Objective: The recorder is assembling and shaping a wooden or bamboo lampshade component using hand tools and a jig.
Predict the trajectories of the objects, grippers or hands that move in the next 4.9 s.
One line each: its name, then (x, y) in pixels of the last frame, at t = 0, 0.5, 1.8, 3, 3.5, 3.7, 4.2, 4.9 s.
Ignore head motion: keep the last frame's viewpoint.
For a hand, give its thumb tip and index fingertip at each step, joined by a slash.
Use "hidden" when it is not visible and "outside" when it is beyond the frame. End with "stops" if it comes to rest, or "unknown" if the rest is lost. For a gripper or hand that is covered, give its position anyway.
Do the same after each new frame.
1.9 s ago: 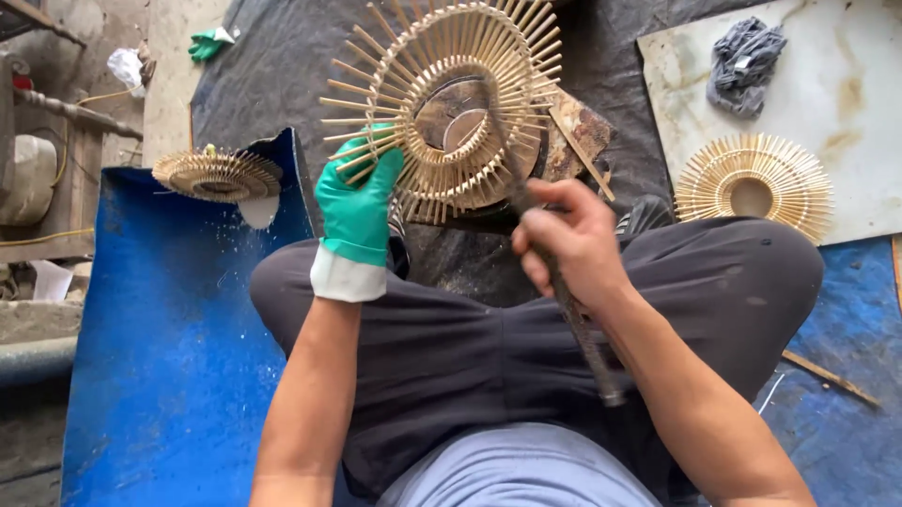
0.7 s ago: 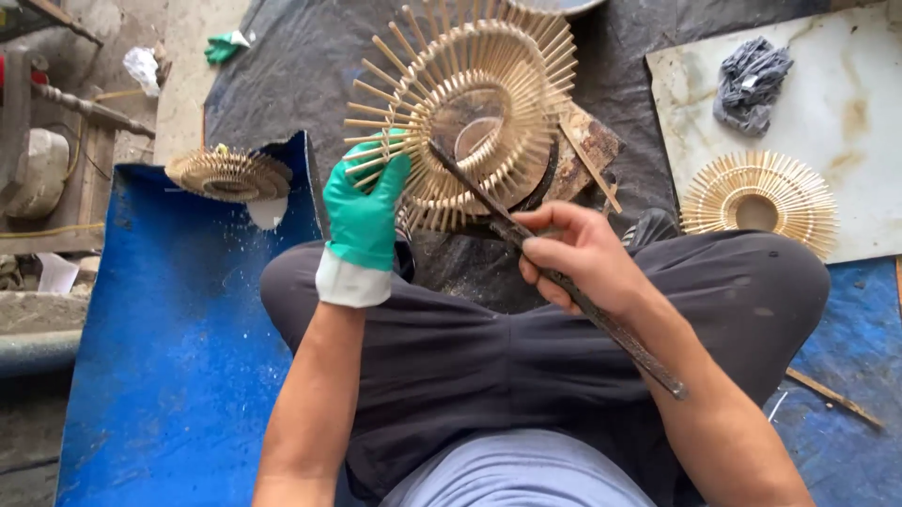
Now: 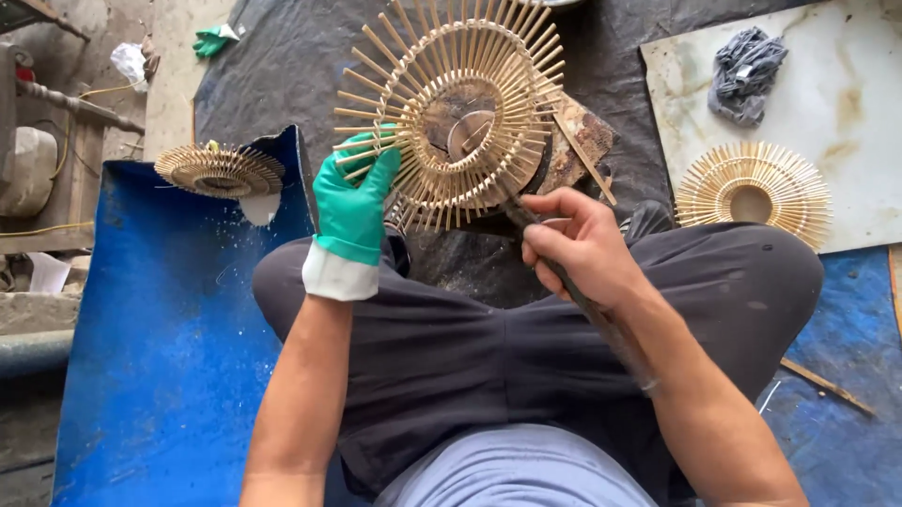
spoked bamboo lampshade ring with loop: (451, 113) (405, 83) (457, 155) stops
long dark metal blade tool: (564, 270) (613, 143) (542, 125) (536, 149) (576, 119) (543, 197) (522, 216) (549, 245)
round wooden jig with block handle: (475, 137) (475, 137) (475, 137) (456, 148) (459, 141) (461, 146) stops
left hand: (393, 157)/(384, 136) (365, 153)/(352, 128) (410, 185)/(383, 174) (460, 176)/(448, 145) (461, 175)/(446, 132) stops
right hand: (530, 240)/(516, 215) (608, 124)/(582, 129) (520, 144)/(528, 141) (506, 161)/(527, 163) (570, 120)/(571, 127) (531, 176)/(534, 169) (514, 193)/(515, 186) (550, 207)/(552, 206)

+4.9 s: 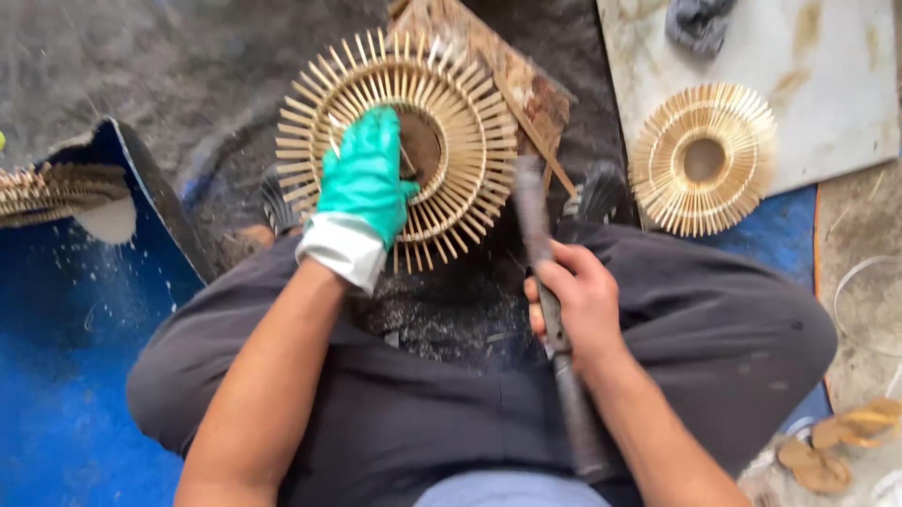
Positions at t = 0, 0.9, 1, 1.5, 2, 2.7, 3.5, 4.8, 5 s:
spoked bamboo lampshade ring with loop: (399, 148) (392, 142) (394, 153) (396, 142) (390, 137) (391, 146) (400, 138) (408, 166) (410, 172)
long dark metal blade tool: (555, 313) (553, 303) (555, 308) (554, 291) (540, 298) (521, 342) (531, 322) (495, 42) (495, 42)
round wooden jig with block handle: (419, 151) (415, 150) (414, 157) (418, 150) (418, 144) (415, 151) (421, 150) (418, 175) (419, 177)
left hand: (412, 182)/(386, 109) (402, 185)/(396, 114) (416, 190)/(387, 115) (411, 190)/(391, 110) (419, 186)/(407, 113) (428, 180)/(389, 111) (421, 190)/(397, 116) (408, 211)/(393, 140) (422, 201)/(384, 118)
right hand: (557, 265)/(551, 246) (544, 265)/(536, 245) (544, 265)/(534, 243) (554, 256)/(545, 235) (541, 255)/(541, 236) (528, 291)/(526, 275) (533, 273)/(530, 252) (541, 81)/(538, 88) (458, 106)/(490, 114)

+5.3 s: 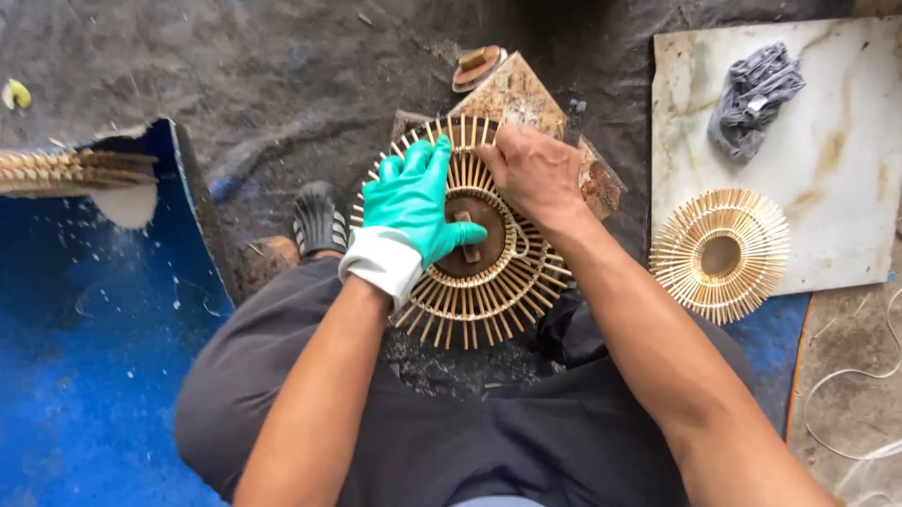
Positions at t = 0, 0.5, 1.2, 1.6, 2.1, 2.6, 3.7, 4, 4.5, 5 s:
spoked bamboo lampshade ring with loop: (465, 232) (459, 229) (481, 220) (487, 209) (495, 209) (495, 206) (498, 196) (498, 187) (492, 196) (499, 226)
long dark metal blade tool: (572, 127) (572, 127) (572, 127) (572, 127) (572, 127) (572, 127) (572, 127) (572, 127) (588, 118) (754, 393)
thin bamboo measuring stick: (614, 225) (614, 225) (614, 225) (614, 225) (614, 225) (614, 225) (614, 225) (610, 194) (605, 149) (625, 223)
round wooden jig with block handle: (469, 237) (465, 242) (486, 227) (492, 217) (503, 218) (506, 217) (518, 201) (520, 194) (515, 201) (532, 289)
left hand: (479, 232)/(438, 132) (471, 228)/(420, 140) (470, 226)/(421, 140) (478, 231)/(421, 139) (451, 198)/(470, 162) (448, 199)/(447, 173) (487, 219)/(475, 163) (506, 239)/(489, 170) (510, 236)/(485, 169) (567, 221)/(526, 148)
right hand: (478, 149)/(509, 156) (516, 172)/(537, 183) (550, 120)/(566, 142) (519, 144)/(552, 166) (532, 225)/(543, 225) (564, 197)/(571, 209) (626, 167)/(635, 166) (556, 213)/(599, 155) (597, 192)/(608, 170) (662, 281)/(657, 294)

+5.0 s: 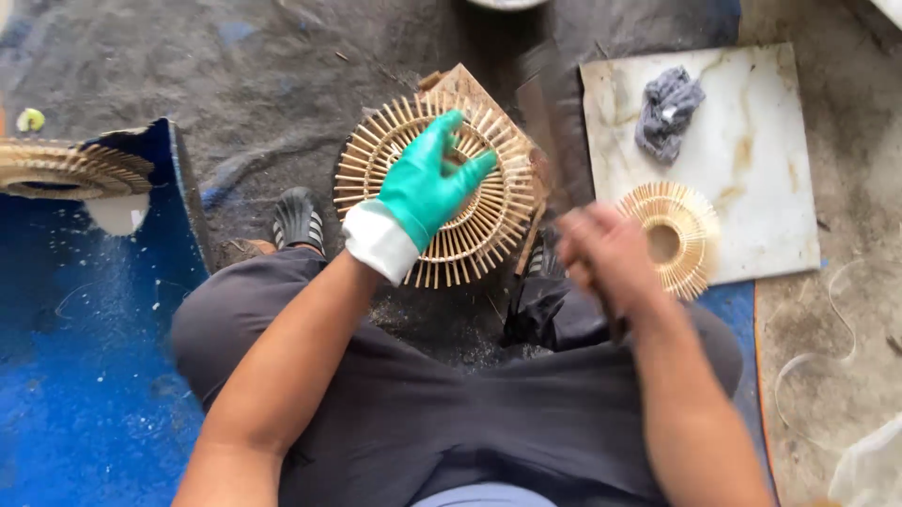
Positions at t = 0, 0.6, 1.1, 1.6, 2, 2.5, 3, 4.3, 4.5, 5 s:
spoked bamboo lampshade ring with loop: (437, 190) (437, 190) (435, 182) (434, 174) (434, 177) (427, 176) (426, 175) (420, 174) stops
long dark metal blade tool: (578, 211) (662, 148) (574, 167) (549, 150) (584, 142) (588, 164) (585, 164) (565, 134) (562, 141) (566, 150)
thin bamboo measuring stick: (519, 157) (498, 207) (564, 195) (554, 182) (556, 146) (501, 182) (494, 180) (505, 129) (491, 154) (494, 162)
round wooden jig with block handle: (454, 190) (454, 190) (450, 180) (451, 183) (449, 189) (446, 187) (448, 187) (439, 177) (440, 185) (442, 185)
left hand: (488, 174)/(456, 125) (423, 126)/(430, 125) (457, 220)/(442, 164) (453, 217)/(442, 160) (450, 218)/(444, 165) (448, 218)/(437, 158) (443, 220)/(438, 163) (441, 212)/(439, 165) stops
right hand: (568, 222)/(568, 236) (575, 199)/(583, 175) (552, 202)/(561, 209) (543, 195)/(559, 202) (571, 170)/(573, 181) (528, 211)/(528, 199) (520, 210)/(522, 200) (546, 166)/(545, 165) (521, 189)/(526, 180) (512, 194)/(518, 184)

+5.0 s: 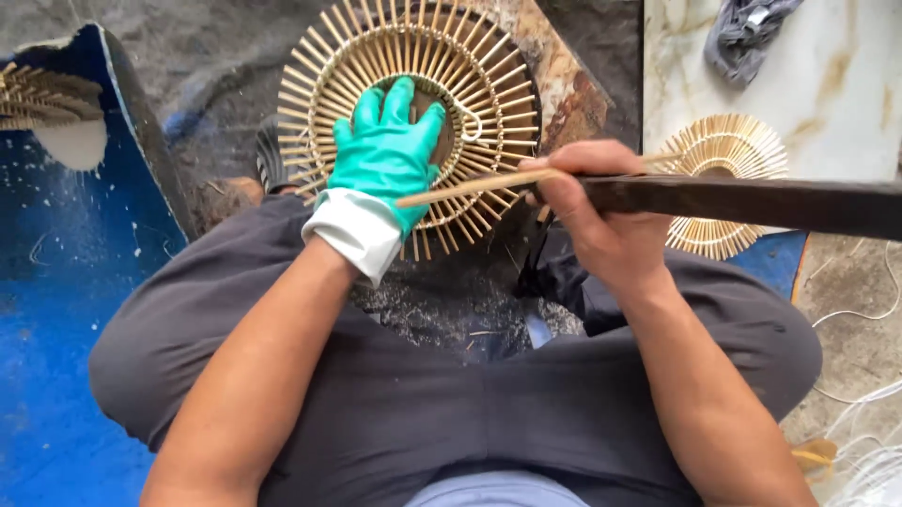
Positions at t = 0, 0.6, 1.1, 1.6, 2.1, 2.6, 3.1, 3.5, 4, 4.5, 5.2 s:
spoked bamboo lampshade ring with loop: (409, 124) (409, 107) (410, 119) (418, 118) (420, 114) (421, 115) (411, 110) (415, 107) (421, 113) (409, 116) (421, 110)
long dark metal blade tool: (691, 197) (610, 118) (632, 120) (687, 152) (612, 133) (616, 130) (554, 308) (568, 305) (613, 121) (577, 309) (565, 310)
thin bamboo measuring stick: (533, 177) (563, 151) (571, 143) (538, 156) (564, 149) (578, 154) (522, 262) (533, 271) (576, 138) (549, 274) (538, 279)
round wooden jig with block handle: (440, 132) (436, 114) (444, 127) (452, 127) (445, 122) (448, 122) (441, 116) (444, 111) (446, 121) (439, 119) (451, 117)
left hand: (434, 169)/(437, 100) (438, 155)/(407, 70) (438, 165)/(428, 96) (434, 163)/(442, 101) (444, 164)/(424, 81) (441, 167)/(428, 82) (440, 162)/(419, 86) (433, 164)/(425, 90) (438, 168)/(425, 78) (441, 162)/(415, 73) (439, 159)/(429, 71)
right hand: (540, 172)/(550, 157) (564, 143)/(582, 153) (581, 141)/(592, 146) (565, 160)/(577, 154) (574, 145)/(588, 151) (581, 150)/(595, 151) (552, 282)/(538, 231) (559, 287)/(559, 237) (586, 127)/(610, 129) (571, 282)/(577, 226) (561, 289)/(560, 234)

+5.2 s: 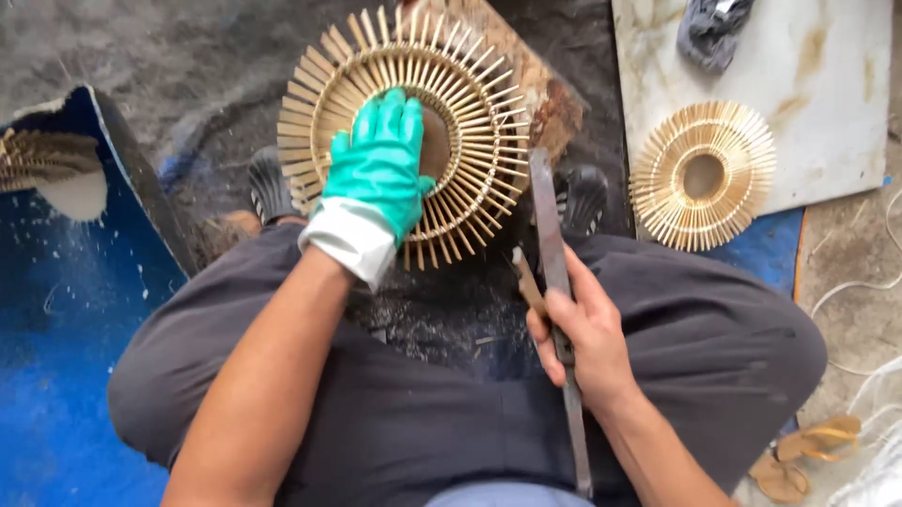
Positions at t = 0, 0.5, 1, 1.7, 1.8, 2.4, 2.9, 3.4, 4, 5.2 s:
long dark metal blade tool: (561, 317) (563, 324) (634, 133) (592, 127) (570, 130) (637, 193) (660, 157) (586, 127) (640, 146) (631, 123)
thin bamboo measuring stick: (531, 289) (528, 279) (578, 153) (566, 134) (547, 144) (516, 191) (534, 164) (546, 152) (516, 153) (505, 125)
left hand: (426, 182)/(409, 100) (398, 160)/(428, 115) (425, 183)/(397, 110) (426, 180)/(411, 107) (427, 179)/(413, 105) (429, 180)/(396, 99) (413, 178)/(410, 111) (428, 184)/(405, 102) (422, 183)/(413, 108) (424, 183)/(413, 116)
right hand: (554, 297)/(549, 243) (556, 285)/(543, 239) (589, 157)/(612, 158) (563, 130)/(586, 131) (544, 142)/(566, 141) (557, 175)/(556, 164) (565, 165)/(581, 154) (547, 141)/(562, 141) (550, 147)/(563, 138) (551, 126)/(562, 120)

